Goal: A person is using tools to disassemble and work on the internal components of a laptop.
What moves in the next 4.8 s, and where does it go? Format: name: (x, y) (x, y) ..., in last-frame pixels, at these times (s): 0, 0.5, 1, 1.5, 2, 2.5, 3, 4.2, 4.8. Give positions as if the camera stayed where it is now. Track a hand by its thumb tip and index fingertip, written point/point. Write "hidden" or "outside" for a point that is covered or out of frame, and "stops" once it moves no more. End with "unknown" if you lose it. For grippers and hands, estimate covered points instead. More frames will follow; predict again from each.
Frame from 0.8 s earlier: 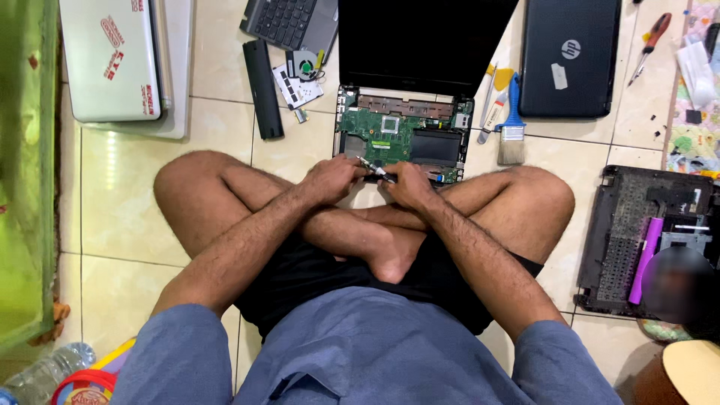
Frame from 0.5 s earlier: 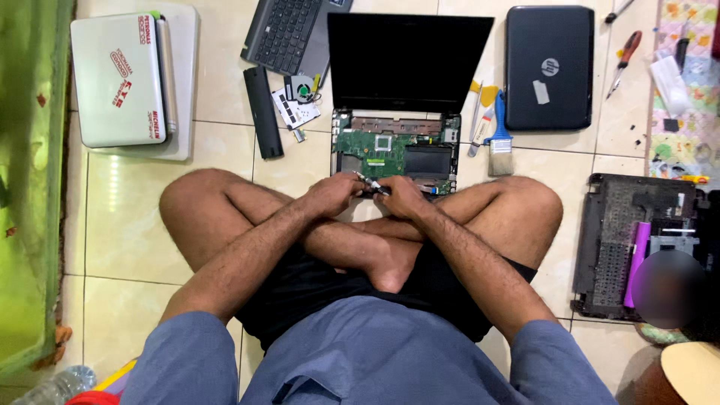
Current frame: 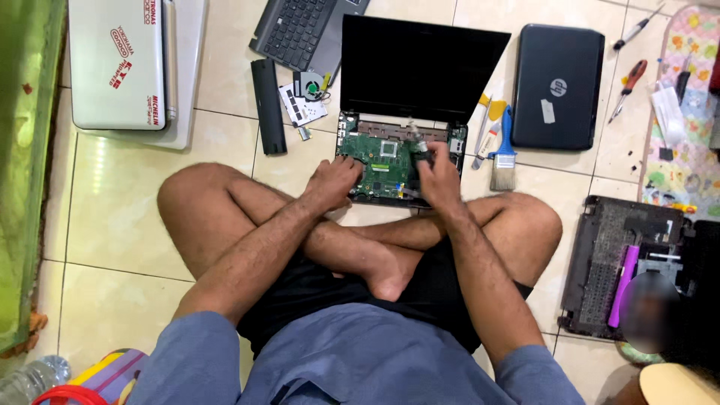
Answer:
black and silver precision screwdriver: (421, 146) (439, 139) (441, 142) (438, 141) (424, 136) (411, 132) (397, 128) (435, 139) (488, 146)
left hand: (351, 207)/(357, 172) (346, 197)/(357, 171) (348, 201)/(356, 176) (348, 201)/(356, 176) (349, 200)/(357, 174) (359, 195)/(356, 181) (365, 175)/(363, 168) (365, 138)/(367, 147) (307, 113)/(305, 112)
right hand: (420, 163)/(425, 146) (439, 134)/(438, 130) (435, 135)/(436, 134) (434, 136)/(434, 136) (420, 135)/(422, 136) (413, 122)/(414, 117) (411, 141)/(404, 125) (433, 137)/(448, 135) (482, 149)/(477, 146)

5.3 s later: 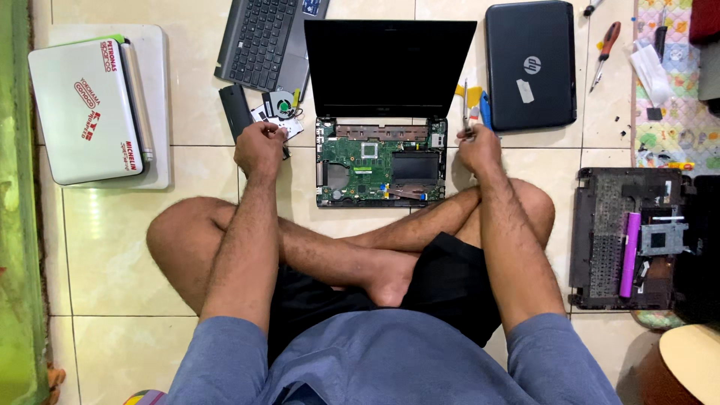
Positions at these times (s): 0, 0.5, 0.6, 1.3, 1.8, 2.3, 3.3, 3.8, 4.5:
black and silver precision screwdriver: (467, 135) (459, 145) stops
green laptop motherboard: (364, 161) (364, 161) (364, 161) (364, 161) (363, 159) (350, 158) (364, 164) stops
left hand: (281, 134)/(278, 131) (323, 144)/(322, 142) (329, 155)/(329, 155) (348, 187)/(345, 185) (349, 181)/(344, 182) (319, 153)/(308, 136) (314, 150)/(311, 141) (315, 153)/(314, 144) (314, 160)/(313, 144)
right hand: (463, 140)/(458, 137) (438, 145)/(442, 138) (417, 158)/(413, 155) (386, 178)/(395, 171) (384, 169)/(392, 167) (355, 154)/(347, 142) (335, 145)/(319, 142) (335, 135)/(330, 134) (379, 170)/(395, 157)

